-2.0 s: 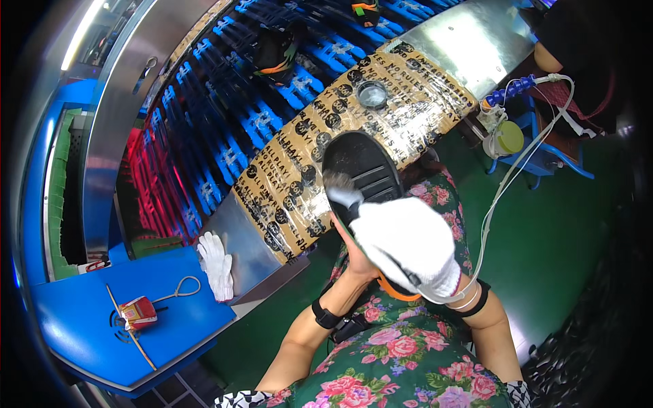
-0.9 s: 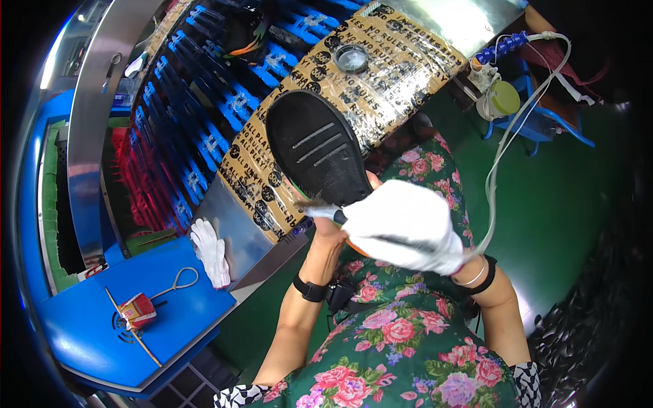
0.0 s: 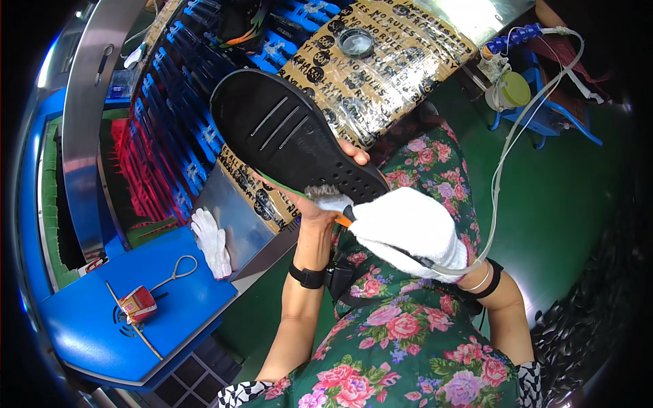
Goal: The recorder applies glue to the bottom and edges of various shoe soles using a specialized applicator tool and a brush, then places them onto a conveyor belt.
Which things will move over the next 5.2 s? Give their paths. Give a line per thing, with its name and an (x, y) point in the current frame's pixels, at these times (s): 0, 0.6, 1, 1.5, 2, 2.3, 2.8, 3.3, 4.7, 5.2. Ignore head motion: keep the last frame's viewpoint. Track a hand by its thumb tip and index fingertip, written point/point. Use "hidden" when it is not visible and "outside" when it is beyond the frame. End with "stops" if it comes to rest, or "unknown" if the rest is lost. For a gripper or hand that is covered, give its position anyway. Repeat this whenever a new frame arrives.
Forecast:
glue brush with feed tube: (367, 222) (372, 222) (378, 212) (388, 213) (391, 220) (393, 218) (393, 231) (389, 246) (413, 220) (392, 242)
black shoe sole with orange and green trim: (298, 145) (285, 142) (278, 139) (270, 140) (266, 139) (259, 139) (256, 133) (265, 130) (270, 134) (329, 124)
left hand: (255, 184)/(338, 147) (249, 180)/(325, 138) (236, 180)/(322, 132) (240, 172)/(322, 135) (244, 172)/(330, 137) (244, 170)/(330, 139) (253, 168)/(334, 135) (238, 174)/(337, 130) (246, 171)/(344, 134) (245, 135)/(365, 116)
right hand: (370, 239)/(364, 228) (375, 235)/(370, 223) (382, 228)/(378, 208) (390, 229)/(385, 213) (394, 235)/(391, 217) (396, 232)/(393, 215) (394, 246)/(391, 233) (389, 265)/(378, 258) (413, 233)/(413, 216) (394, 256)/(385, 247)

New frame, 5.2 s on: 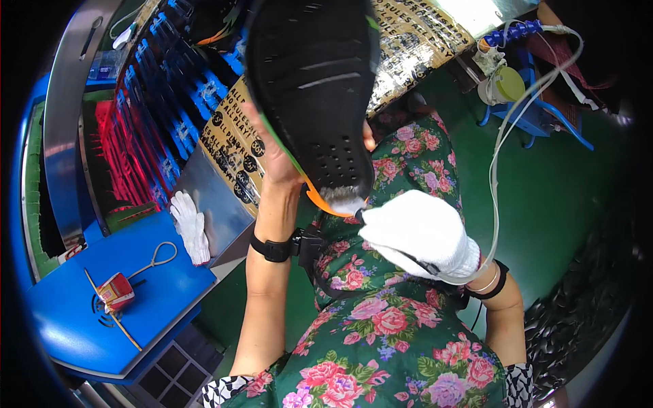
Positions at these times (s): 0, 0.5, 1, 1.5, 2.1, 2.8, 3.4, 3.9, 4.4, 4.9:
glue brush with feed tube: (377, 228) (379, 250) (371, 217) (413, 138) (385, 150) (346, 148) (365, 156) (338, 209) (359, 195) (354, 229)
black shoe sole with orange and green trim: (314, 102) (373, 120) (385, 139) (290, 83) (320, 156) (343, 145) (314, 137) (292, 124) (275, 125) (274, 120)
left hand: (225, 110)/(353, 97) (288, 93)/(361, 96) (356, 94)/(382, 120) (273, 81)/(318, 72) (275, 174)/(327, 137) (301, 167)/(359, 140) (274, 150)/(349, 110) (263, 145)/(343, 101) (249, 139)/(316, 90) (239, 130)/(315, 87)
right hand: (378, 243)/(370, 232) (389, 265)/(375, 251) (376, 236)/(359, 229) (422, 140)/(412, 120) (382, 155)/(372, 134) (364, 193)/(333, 160) (373, 185)/(360, 152) (350, 223)/(331, 202) (365, 216)/(356, 200) (357, 241)/(349, 233)

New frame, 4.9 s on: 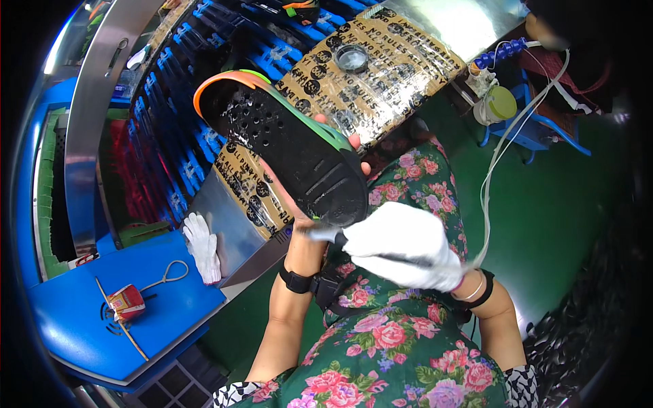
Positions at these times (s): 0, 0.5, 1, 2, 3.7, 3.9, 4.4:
glue brush with feed tube: (359, 245) (369, 216) (360, 239) (354, 236) (373, 218) (400, 231) (454, 165)
black shoe sole with orange and green trim: (288, 148) (303, 137) (344, 129) (344, 127) (323, 140) (302, 129) hidden
left hand: (257, 156)/(324, 118) (261, 160)/(338, 120) (284, 143)/(353, 127) (277, 147)/(338, 130) (283, 152)/(338, 136) (263, 145)/(321, 116) unknown
right hand: (362, 256)/(355, 248) (369, 234)/(363, 219) (370, 260)/(347, 250) (361, 252)/(351, 242) (365, 230)/(357, 215) (400, 239)/(391, 224) (464, 168)/(457, 154)

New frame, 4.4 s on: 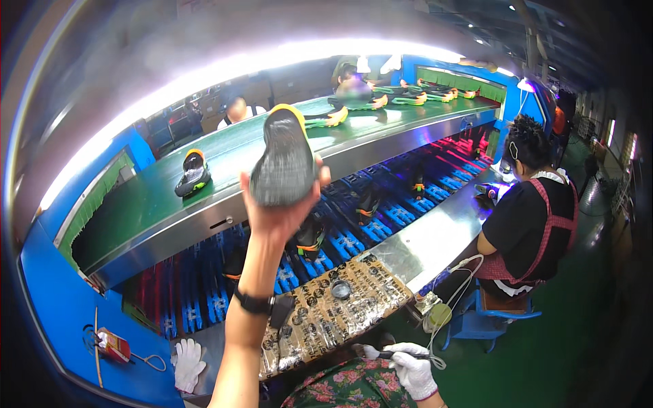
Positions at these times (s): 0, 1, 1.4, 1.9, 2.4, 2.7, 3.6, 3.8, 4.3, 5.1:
glue brush with feed tube: (390, 355) (391, 346) (399, 339) (387, 351) (409, 357) (389, 352) (337, 348) (337, 339) (324, 351) (323, 370)
black shoe sole with orange and green trim: (284, 158) (277, 140) (277, 140) (277, 140) (277, 140) (277, 140) hidden hidden hidden hidden
black shoe sole with orange and green trim: (322, 119) (310, 120) (294, 125) (324, 126) (343, 217) (334, 335) (322, 359) (325, 359) (319, 355) (307, 350)
left hand: (238, 169)/(295, 148) (351, 131)/(341, 108) (332, 125)/(323, 110) (328, 113)/(331, 115) (336, 223)/(343, 218) (325, 348)/(346, 338) (283, 350)/(324, 338) (285, 354)/(326, 341) (282, 355)/(323, 344) (276, 352)/(330, 353)
right hand: (396, 356)/(392, 348) (385, 346)/(383, 339) (395, 339)/(391, 335) (385, 352)/(382, 346) (411, 359)/(407, 350) (395, 355)/(391, 344) (337, 357)/(336, 346) (335, 356)/(331, 342) (328, 366)/(323, 352) (326, 377)/(323, 365)

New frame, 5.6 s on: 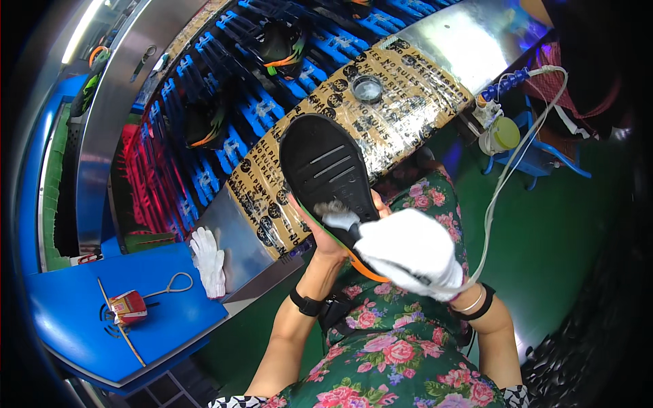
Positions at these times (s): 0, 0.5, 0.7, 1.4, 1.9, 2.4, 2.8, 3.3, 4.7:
glue brush with feed tube: (367, 239) (377, 249) (375, 240) (385, 245) (398, 241) (402, 245) (401, 250) (399, 260) (422, 245)
black shoe sole with orange and green trim: (333, 192) (321, 183) (307, 178) (307, 173) (305, 172) (304, 169) (303, 164) (305, 156) (311, 160)
left hand: (282, 204)/(368, 198) (274, 194)/(357, 182) (263, 195)/(345, 171) (258, 198)/(346, 170) (260, 193)/(343, 167) (269, 192)/(351, 174) (274, 198)/(358, 175) (253, 193)/(357, 164) (286, 171)/(353, 165)
right hand: (375, 253)/(367, 241) (377, 256)/(374, 244) (376, 253)/(375, 245) (387, 258)/(386, 242) (398, 253)/(397, 237) (400, 258)/(401, 245) (403, 260)/(402, 247) (401, 274)/(394, 263) (418, 257)/(422, 242)

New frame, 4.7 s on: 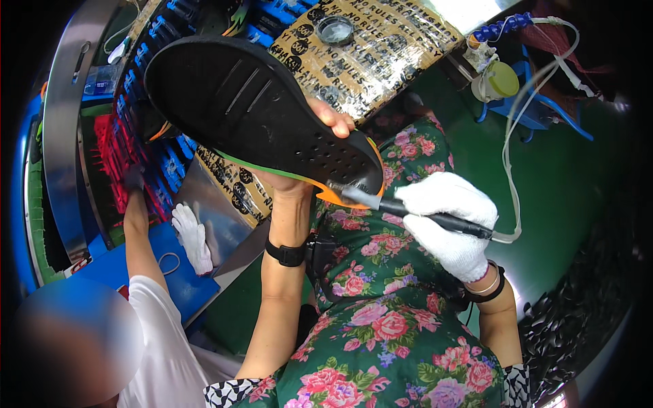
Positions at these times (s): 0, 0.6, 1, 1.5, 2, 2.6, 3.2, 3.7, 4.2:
glue brush with feed tube: (408, 210) (384, 227) (378, 240) (376, 225) (410, 160) (374, 157) (341, 144) (338, 186) (371, 175)
black shoe sole with orange and green trim: (263, 117) (316, 103) (353, 112) (378, 141) (312, 104) (310, 157) (330, 145) (331, 140) (303, 129)
left hand: (235, 136)/(316, 116) (223, 111)/(352, 95) (255, 96)/(371, 100) (336, 92)/(384, 125) (276, 87)/(336, 86) (268, 178)/(317, 144) (289, 167)/(351, 136) (303, 161)/(366, 130) (270, 150)/(343, 106)
right hand: (404, 223)/(407, 207) (383, 237)/(376, 228) (383, 254)/(370, 246) (378, 245)/(366, 239) (420, 166)/(411, 148) (372, 161)/(363, 143) (363, 181)/(336, 154) (354, 206)/(336, 187) (365, 193)/(362, 169)

